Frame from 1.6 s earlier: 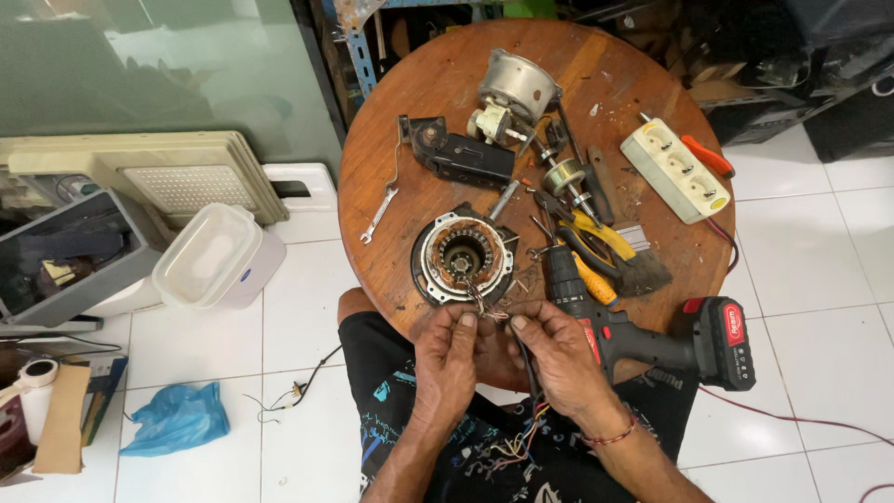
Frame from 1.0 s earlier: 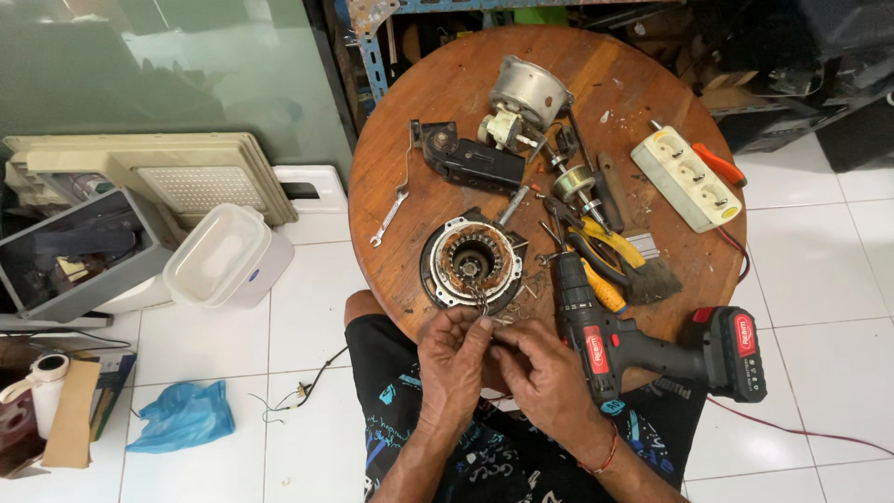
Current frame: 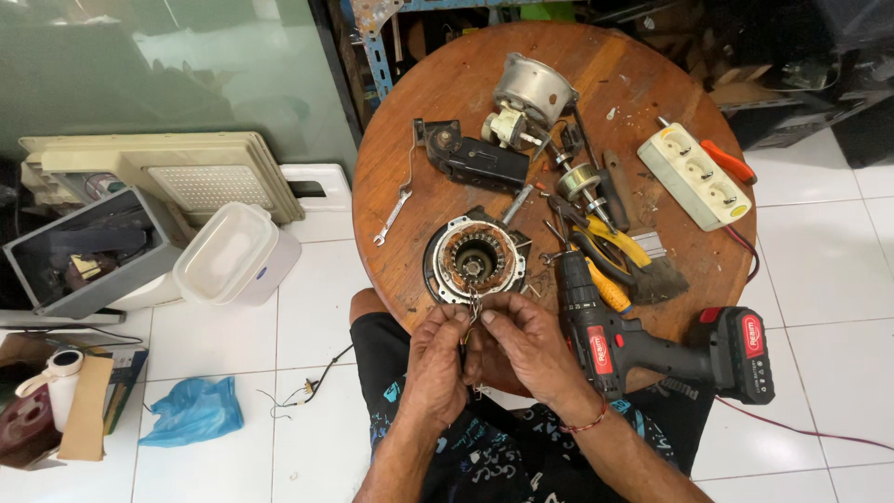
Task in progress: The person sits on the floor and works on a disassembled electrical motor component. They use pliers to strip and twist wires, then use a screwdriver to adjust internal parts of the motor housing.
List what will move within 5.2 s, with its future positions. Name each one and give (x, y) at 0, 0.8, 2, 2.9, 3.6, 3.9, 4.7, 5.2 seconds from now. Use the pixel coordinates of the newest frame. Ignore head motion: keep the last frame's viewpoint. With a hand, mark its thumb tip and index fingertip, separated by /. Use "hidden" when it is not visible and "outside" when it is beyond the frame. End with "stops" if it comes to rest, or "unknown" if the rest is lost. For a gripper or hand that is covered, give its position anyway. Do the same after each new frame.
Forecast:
black cable with colored wires: (464, 356) (473, 374) (472, 379) (477, 389) (477, 389) (474, 387) (481, 393) (476, 385)
right hand: (481, 316)/(474, 311) (486, 317)/(491, 319) (512, 327)/(514, 334) (491, 323)/(484, 308) (501, 319)/(497, 306) (489, 326)/(486, 317) (497, 325)/(498, 322) (503, 319)/(502, 316)

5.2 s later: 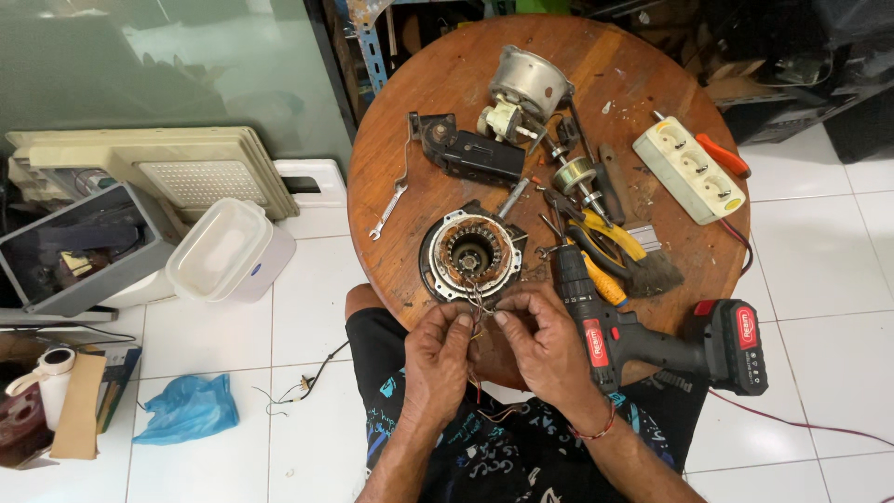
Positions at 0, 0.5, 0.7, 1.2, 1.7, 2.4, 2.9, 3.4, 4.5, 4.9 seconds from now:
black cable with colored wires: (475, 380) (473, 384) (471, 385) (464, 358) (460, 345) (462, 343) (460, 350) (461, 351) (464, 328) (463, 325)
left hand: (466, 315)/(477, 320) (475, 320)/(478, 321) (475, 320)/(474, 311) (464, 314)/(464, 318) (460, 323)/(460, 319) (462, 322)/(466, 318) (458, 326)/(461, 322) (459, 322)/(462, 320) (456, 308)/(461, 305) (460, 308)/(459, 300)
right hand: (501, 314)/(500, 311) (497, 322)/(495, 315) (493, 322)/(495, 316) (491, 315)/(489, 301) (469, 312)/(458, 301) (484, 288)/(470, 281) (485, 314)/(488, 305) (488, 315)/(480, 293) (583, 314)/(578, 291) (600, 262)/(607, 234)

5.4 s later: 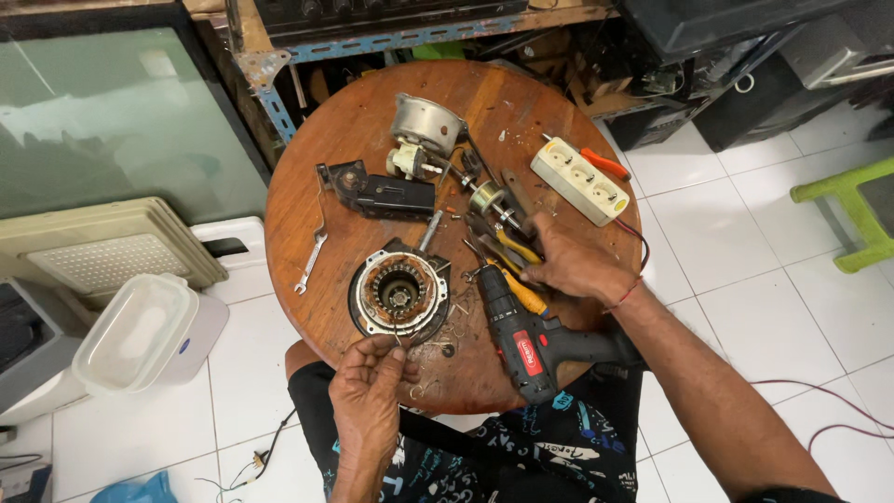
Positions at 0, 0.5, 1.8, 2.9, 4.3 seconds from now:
yellow and black pliers: (508, 239) (543, 195) (451, 343) (435, 353) (445, 350)
black cable with colored wires: (402, 361) (409, 364) (389, 387) (390, 404) (385, 362)
left hand: (399, 349)/(394, 342) (404, 345)/(402, 340) (386, 339)/(382, 336) (381, 353)/(387, 353) (400, 344)/(406, 342)
right hand: (522, 280)/(528, 238) (571, 219)/(568, 208) (469, 362)/(484, 346) (471, 357)/(445, 325) (451, 368)/(446, 338)

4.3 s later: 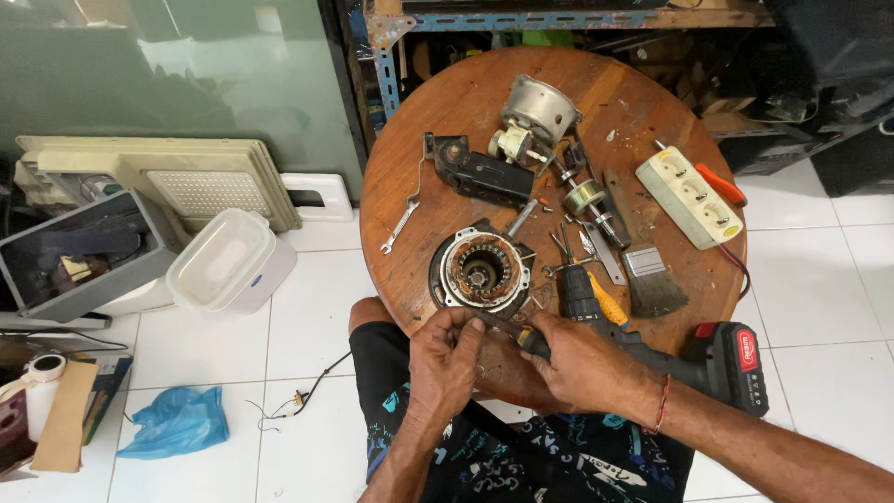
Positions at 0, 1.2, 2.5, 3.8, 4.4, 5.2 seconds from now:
yellow and black pliers: (527, 337) (531, 339) (536, 338) (631, 235) (652, 251) (652, 251)
black cable with colored wires: (458, 335) (463, 333) (408, 351) (470, 346) (455, 396) (477, 401)
left hand: (476, 321)/(482, 321) (481, 316)/(485, 316) (486, 321)/(489, 322) (468, 356)/(473, 333) (473, 347)/(475, 341) (475, 332)/(483, 342)
right hand: (522, 357)/(520, 327) (528, 364)/(534, 369) (535, 361)/(534, 347) (623, 260)/(650, 211) (513, 357)/(503, 336) (500, 342)/(497, 344)

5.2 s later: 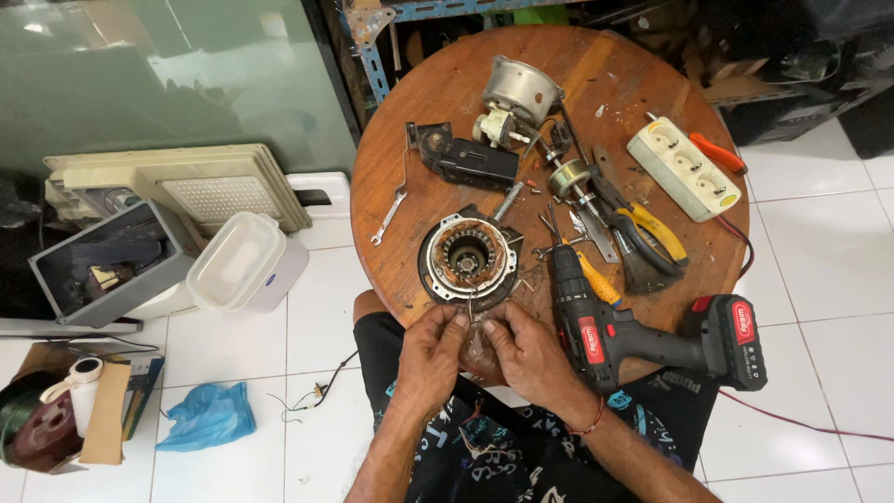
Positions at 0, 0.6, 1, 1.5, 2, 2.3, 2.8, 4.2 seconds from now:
left hand: (463, 317)/(472, 326) (465, 319)/(466, 318) (461, 315)/(465, 319) (480, 323)/(467, 307) (477, 316)/(469, 302) (479, 319)/(471, 301) (483, 324)/(476, 303) (456, 315)/(459, 313)
right hand: (490, 325)/(487, 327) (486, 329)/(480, 319) (488, 327)/(485, 319) (485, 323)/(477, 317) (502, 320)/(502, 310) (508, 315)/(507, 310) (515, 290)/(534, 295) (484, 346)/(483, 348)

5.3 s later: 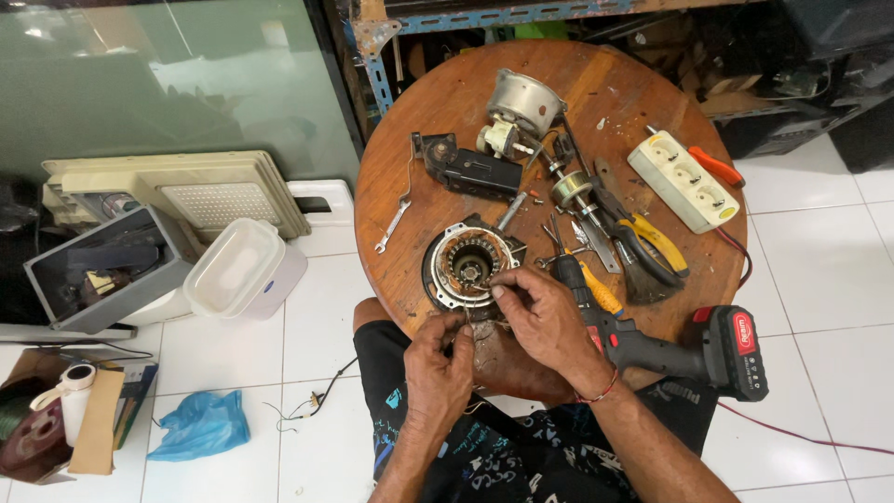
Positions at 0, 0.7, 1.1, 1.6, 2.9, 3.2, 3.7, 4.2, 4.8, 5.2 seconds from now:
black cable with colored wires: (471, 391) (455, 351) (458, 350) (461, 362) (449, 365) (453, 365) (453, 363) (479, 397) (480, 393) (480, 400)
left hand: (464, 328)/(468, 322) (467, 336)/(469, 327) (472, 342)/(476, 323) (455, 312)/(439, 293) (417, 335)/(428, 333) (416, 334)/(403, 309) (462, 342)/(462, 333) (470, 348)/(473, 347) (466, 344)/(468, 338) (462, 343)/(470, 344)
right hand: (498, 290)/(492, 284) (499, 284)/(491, 284) (482, 282)/(473, 283) (465, 299)/(462, 295) (486, 336)/(487, 325) (483, 337)/(476, 324) (475, 337)/(471, 331) (486, 341)/(479, 338) (499, 334)/(496, 333) (499, 350)/(492, 342)

